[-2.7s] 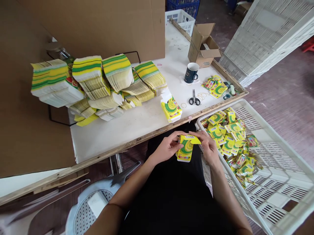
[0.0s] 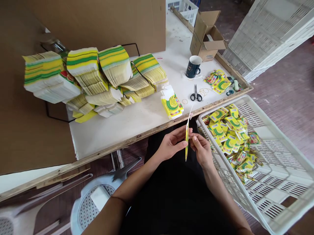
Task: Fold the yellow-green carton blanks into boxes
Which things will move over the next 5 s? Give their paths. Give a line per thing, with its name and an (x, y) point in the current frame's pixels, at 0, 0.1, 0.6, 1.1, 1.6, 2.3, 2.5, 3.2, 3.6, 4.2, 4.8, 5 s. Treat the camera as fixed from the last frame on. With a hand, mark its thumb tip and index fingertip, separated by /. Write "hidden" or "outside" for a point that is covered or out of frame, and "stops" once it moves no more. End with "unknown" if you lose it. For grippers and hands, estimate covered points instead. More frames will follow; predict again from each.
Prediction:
yellow-green carton: (187, 136) (187, 136) (187, 130) (189, 145) (190, 146) (189, 144) (193, 144) (245, 137) stops
yellow-green carton: (172, 104) (172, 104) (172, 104) (172, 104) (172, 104) (172, 104) (172, 104) (174, 107) (170, 112) (180, 116) (186, 125) (184, 123)
left hand: (188, 145)/(191, 128) (188, 142)/(190, 129) (187, 136)/(178, 121) (188, 145)/(187, 133) (189, 143)/(190, 132) (190, 143)/(189, 130) (193, 140)/(195, 126) (184, 130)/(187, 122) (184, 133)/(188, 127) (172, 118)/(168, 104) (185, 133)/(188, 121) (186, 132)/(187, 122)
right hand: (192, 136)/(188, 137) (193, 138)/(188, 138) (190, 136)/(193, 131) (199, 135)/(192, 136) (203, 137)/(193, 133) (191, 136)/(192, 130) (200, 134)/(201, 131) (193, 124)/(189, 124) (182, 117)/(184, 121) (193, 124)/(193, 126) (190, 132)/(186, 133) (187, 132)/(185, 136)

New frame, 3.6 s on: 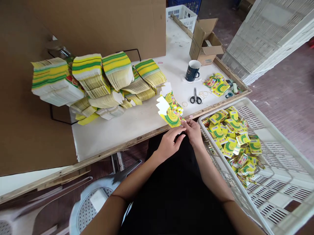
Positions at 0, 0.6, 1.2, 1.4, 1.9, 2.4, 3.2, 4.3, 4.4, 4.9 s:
yellow-green carton: (170, 114) (179, 119) (186, 128) (184, 126) (180, 127) (185, 134) (190, 145) (188, 147) (189, 147) (262, 113)
left hand: (184, 135)/(188, 129) (172, 120)/(168, 107) (185, 135)/(187, 123) (186, 134)/(186, 124) (179, 128)/(181, 128) (184, 135)/(179, 122) (189, 148)/(186, 127) (188, 144)/(189, 130) (189, 144)/(189, 130) (181, 123)/(173, 108)
right hand: (182, 119)/(183, 123) (192, 126)/(192, 129) (190, 134)/(186, 135) (187, 134)/(185, 138) (184, 135)/(183, 136) (189, 135)/(193, 122) (196, 135)/(196, 126) (196, 134)/(191, 131) (196, 134)/(192, 132) (226, 133)/(227, 135)

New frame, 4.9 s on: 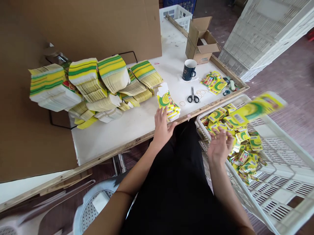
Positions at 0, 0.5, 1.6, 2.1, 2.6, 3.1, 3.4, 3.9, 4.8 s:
yellow-green carton: (164, 98) (166, 100) (176, 126) (178, 127) (181, 132) (184, 140) (183, 143) (182, 143) (240, 124)
left hand: (178, 123)/(169, 108) (173, 120)/(171, 109) (172, 131)/(182, 124) (175, 127)/(177, 131) (180, 135)/(176, 118) (184, 143)/(179, 123) (183, 141)/(183, 130) (183, 141)/(183, 129) (177, 123)/(171, 106)
right hand: (222, 131)/(224, 133) (192, 127)/(192, 129) (181, 134)/(183, 130) (182, 133)/(182, 136) (184, 134)/(189, 122) (191, 132)/(190, 125) (191, 135)/(185, 130) (184, 137)/(185, 135) (212, 129)/(214, 128)

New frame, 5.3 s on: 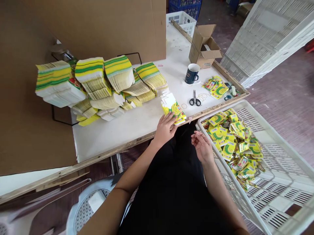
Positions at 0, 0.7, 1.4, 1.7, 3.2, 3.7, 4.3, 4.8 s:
yellow-green carton: (172, 109) (184, 127) (182, 136) (182, 134) (185, 149) (186, 148) (184, 148) (181, 145)
left hand: (176, 124)/(178, 117) (181, 144)/(190, 140) (182, 140)/(186, 136) (182, 135)/(180, 134) (187, 152)/(183, 140) (186, 147)/(185, 133) (185, 146)/(185, 134) (182, 143)/(181, 130)
right hand: (196, 133)/(195, 132) (193, 135)/(192, 131) (188, 141)/(185, 142) (184, 141)/(187, 145) (190, 138)/(188, 142) (194, 137)/(191, 134) (188, 141)/(187, 137) (185, 140)/(185, 131)

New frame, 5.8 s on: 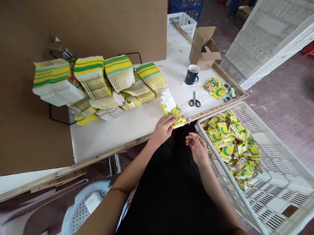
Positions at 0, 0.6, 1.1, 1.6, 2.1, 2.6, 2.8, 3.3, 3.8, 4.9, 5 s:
yellow-green carton: (173, 113) (182, 136) (178, 134) (174, 137) (174, 149) (174, 137) (175, 139) (178, 139) (185, 139) (187, 149) (187, 149)
left hand: (171, 124)/(179, 117) (178, 136)/(185, 126) (178, 132)/(181, 131) (180, 134)/(184, 133) (183, 140)/(181, 149) (186, 142)/(178, 138) (184, 140)/(177, 137) (179, 137)/(178, 137) (180, 142)/(178, 131) (187, 152)/(186, 134) (187, 150)/(186, 136)
right hand: (194, 134)/(189, 134) (185, 138)/(190, 134) (181, 140)/(181, 141) (186, 138)/(187, 136) (180, 144)/(175, 142) (180, 145)/(176, 141) (172, 148)/(175, 152) (179, 144)/(177, 146) (188, 140)/(195, 133) (195, 139)/(192, 135) (196, 140)/(191, 137)

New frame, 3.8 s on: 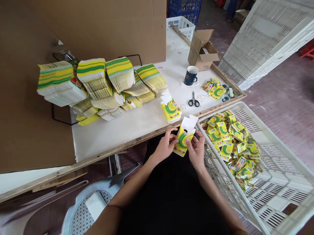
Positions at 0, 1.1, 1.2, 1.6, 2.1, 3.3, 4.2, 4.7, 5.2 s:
yellow-green carton: (184, 138) (186, 147) (187, 147) (186, 147) (192, 148) hidden hidden hidden hidden
yellow-green carton: (171, 107) (171, 107) (171, 107) (171, 107) (171, 107) (183, 138) (180, 141) (184, 137) (187, 134)
left hand: (180, 140)/(178, 130) (187, 149)/(185, 133) (186, 148)/(185, 135) (186, 148)/(187, 135) (192, 147)/(190, 132) (179, 139)/(181, 124) (181, 136)/(182, 136) (189, 146)/(184, 132) (185, 144)/(186, 131)
right hand: (187, 138)/(194, 131) (194, 137)/(191, 133) (195, 138)/(190, 135) (188, 141)/(189, 135) (196, 137)/(197, 134) (188, 137)/(189, 135) (183, 142)/(184, 141) (187, 140)/(193, 132) (183, 139)/(182, 143)

